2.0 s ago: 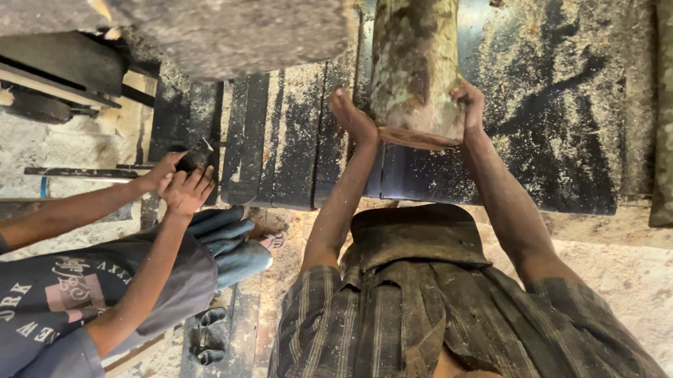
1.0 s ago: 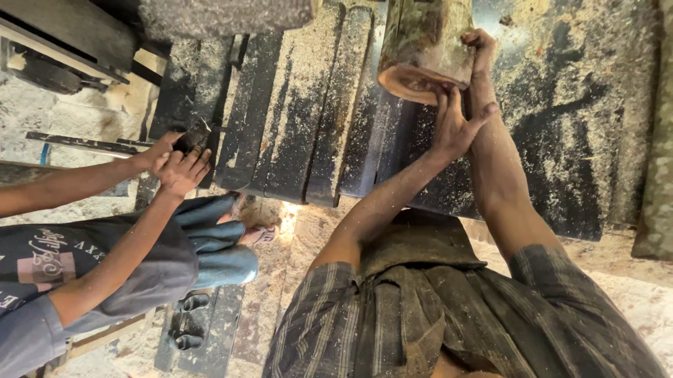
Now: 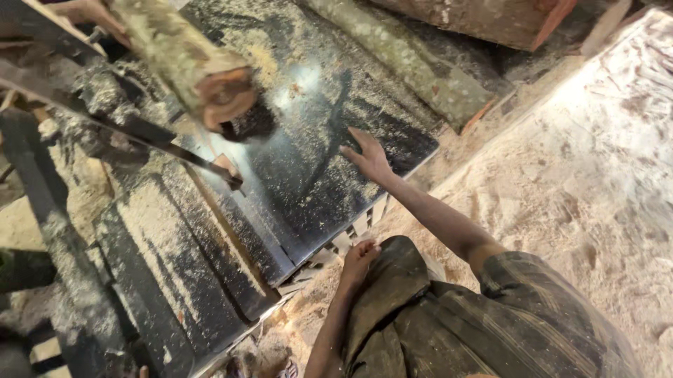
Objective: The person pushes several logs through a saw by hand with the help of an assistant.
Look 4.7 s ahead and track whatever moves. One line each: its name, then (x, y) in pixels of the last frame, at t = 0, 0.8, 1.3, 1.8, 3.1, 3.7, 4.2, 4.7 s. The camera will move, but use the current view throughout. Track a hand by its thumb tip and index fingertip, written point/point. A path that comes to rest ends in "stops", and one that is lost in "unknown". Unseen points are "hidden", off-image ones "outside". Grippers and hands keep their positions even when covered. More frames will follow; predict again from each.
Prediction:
narrow lichen-spotted slab: hidden (330, 198) (315, 274) (297, 263) (252, 189) (236, 173) (284, 197) (335, 222)
left hand: (377, 248)/(376, 246) (341, 259)/(351, 252) (394, 358)/(388, 348) (352, 340)/(345, 333) (262, 222)/(252, 216) (293, 243)/(265, 242) (318, 276)/(280, 274) (391, 318)/(347, 295)
right hand: (341, 150)/(347, 132) (336, 232)/(344, 188) (383, 359)/(381, 301) (353, 335)/(355, 284) (268, 198)/(272, 178) (298, 216)/(292, 198) (293, 170)/(308, 140) (340, 258)/(342, 212)

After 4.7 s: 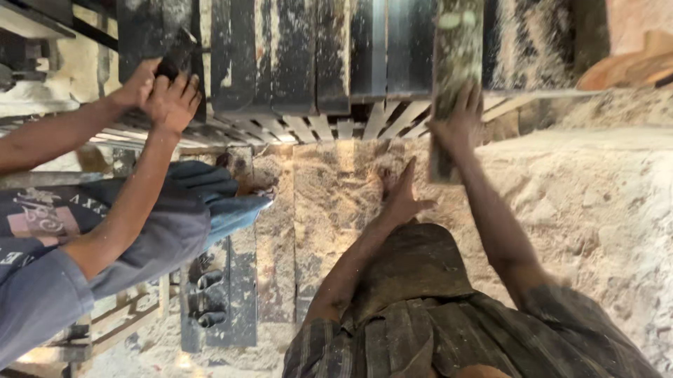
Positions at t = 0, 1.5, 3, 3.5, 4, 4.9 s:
thick mossy log: (636, 42) (636, 42) (540, 100) (488, 135) (437, 118) (414, 132)
narrow lichen-spotted slab: (456, 84) outside hidden hidden hidden hidden
left hand: (437, 202)/(412, 157) (372, 60)/(354, 23) (525, 177)/(499, 124) (440, 190)/(449, 185) (397, 168)/(402, 153) (377, 216)/(387, 208)
right hand: (424, 123)/(471, 80) (384, 78)/(395, 51) (558, 172)/(528, 184) (540, 213)/(495, 201) (486, 182)/(467, 161) (449, 239)/(448, 209)

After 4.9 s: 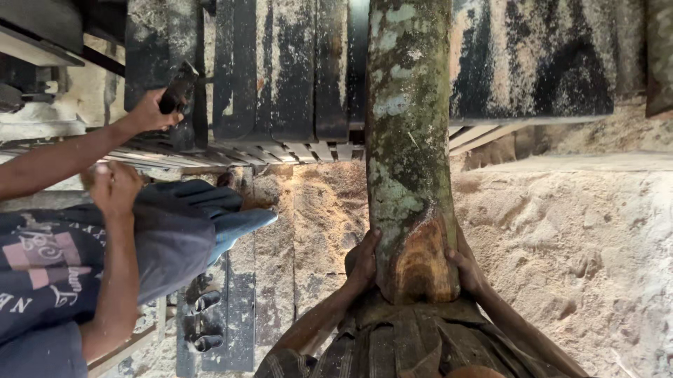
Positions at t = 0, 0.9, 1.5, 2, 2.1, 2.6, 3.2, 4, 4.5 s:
thick mossy log: (410, 147) (411, 101) (411, 59) (413, 58) (413, 56) (411, 18) (415, 19) outside outside
left hand: (375, 230)/(385, 222) (398, 225)/(366, 180) (400, 174)/(367, 136) (397, 131)/(366, 97) (396, 123)/(364, 90) (398, 96)/(363, 67) (402, 128)/(375, 92) (414, 23)/outside (399, 130)/(396, 125)
right hand: (447, 252)/(446, 222) (427, 237)/(461, 188) (431, 190)/(460, 145) (430, 142)/(461, 100) (430, 132)/(461, 91) (429, 104)/(459, 68) (416, 121)/(454, 84) (431, 4)/outside outside

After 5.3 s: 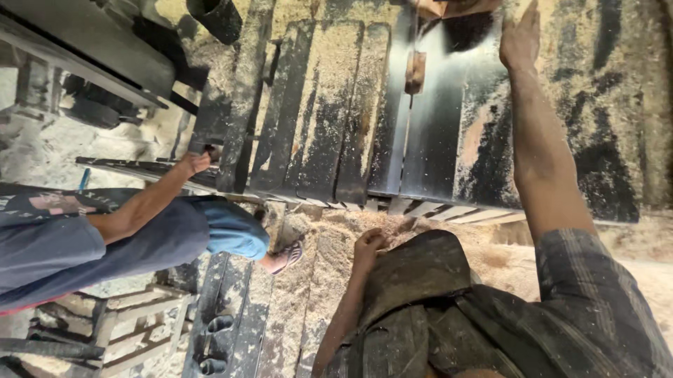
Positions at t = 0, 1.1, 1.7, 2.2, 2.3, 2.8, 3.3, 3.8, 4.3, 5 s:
thick mossy log: (457, 8) (507, 155) (489, 151) (419, 228) (407, 236) (384, 218) (376, 183) (378, 154) (384, 118) (400, 120)
long black guide bar: hidden (357, 198) (350, 129) stops
left hand: (383, 236)/(382, 229) (352, 299)/(318, 294) (375, 223)/(337, 212) (373, 274)/(394, 276) (360, 292)/(382, 296) (339, 280)/(363, 287) (346, 285)/(338, 238) (358, 233)/(347, 191) (366, 187)/(352, 145) (237, 152)/(250, 144)
right hand: (506, 16)/outside (505, 126)/(521, 105) (490, 136)/(523, 103) (405, 265)/(448, 228) (387, 284)/(432, 247) (365, 262)/(406, 227) (367, 239)/(412, 209) (381, 210)/(420, 186) (384, 186)/(420, 154) (417, 203)/(422, 192)

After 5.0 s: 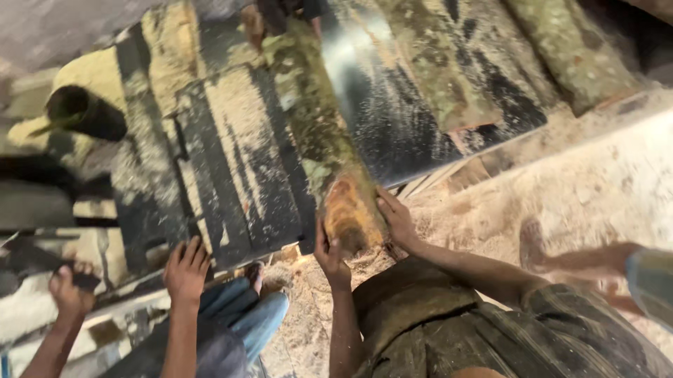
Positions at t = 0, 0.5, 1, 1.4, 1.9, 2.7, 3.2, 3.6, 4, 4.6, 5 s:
thick mossy log: (321, 136) (312, 135) (294, 109) (277, 95) (274, 79) hidden hidden hidden hidden hidden hidden
mottled bark slab: (436, 63) (436, 63) (436, 63) (436, 63) (415, 86) (384, 224) (362, 202) (344, 172) (331, 151) (317, 114) (316, 101)
left hand: (183, 250)/(192, 235) (180, 280)/(192, 267) (281, 169)/(280, 152) (251, 127)/(248, 117) (293, 155)/(287, 147) (440, 344)/(399, 310) (413, 319)/(377, 287) (399, 286)/(361, 255) (382, 246)/(347, 218) (355, 180)/(325, 160) (352, 181)/(321, 170)
right hand: (377, 199)/(375, 186) (378, 181)/(377, 166) (351, 127)/(355, 111) (357, 109)/(382, 70) (400, 129)/(433, 87) (428, 339)/(434, 282) (403, 312)/(411, 257) (380, 270)/(392, 225) (363, 226)/(375, 189) (341, 143)/(347, 122) (320, 85)/(329, 81)

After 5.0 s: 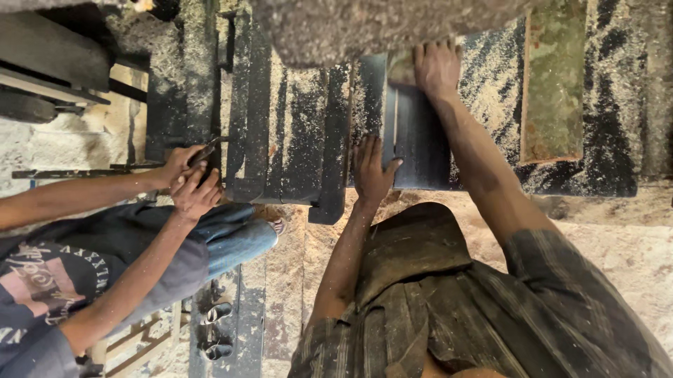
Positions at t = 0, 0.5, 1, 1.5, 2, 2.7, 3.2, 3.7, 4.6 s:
long black guide bar: (334, 136) (334, 136) (334, 136) (334, 136) (334, 136) (334, 136) (334, 136) (336, 107) (370, 214)
mottled bark slab: (412, 65) (573, 122) (573, 122) (573, 122) (573, 122) (573, 122) (573, 122) (573, 122) (447, 225)
green bark slab: (553, 82) (530, 82) (475, 173) (417, 204) (409, 172) (411, 126) (409, 87) (411, 74) hidden
left hand: (402, 160)/(377, 136) (393, 160)/(371, 138) (446, 266)/(424, 219) (401, 333)/(393, 302) (388, 299)/(383, 268) (394, 242)/(387, 216) (393, 172)/(389, 147) (361, 191)/(330, 168) (373, 319)/(372, 303)
right hand: (418, 44)/(429, 42) (485, 85)/(539, 49) (434, 224)/(486, 191) (399, 320)/(434, 275) (387, 286)/(422, 242) (390, 221)/(423, 183) (394, 148)/(425, 111) (494, 122)/(546, 97) (422, 317)/(472, 275)

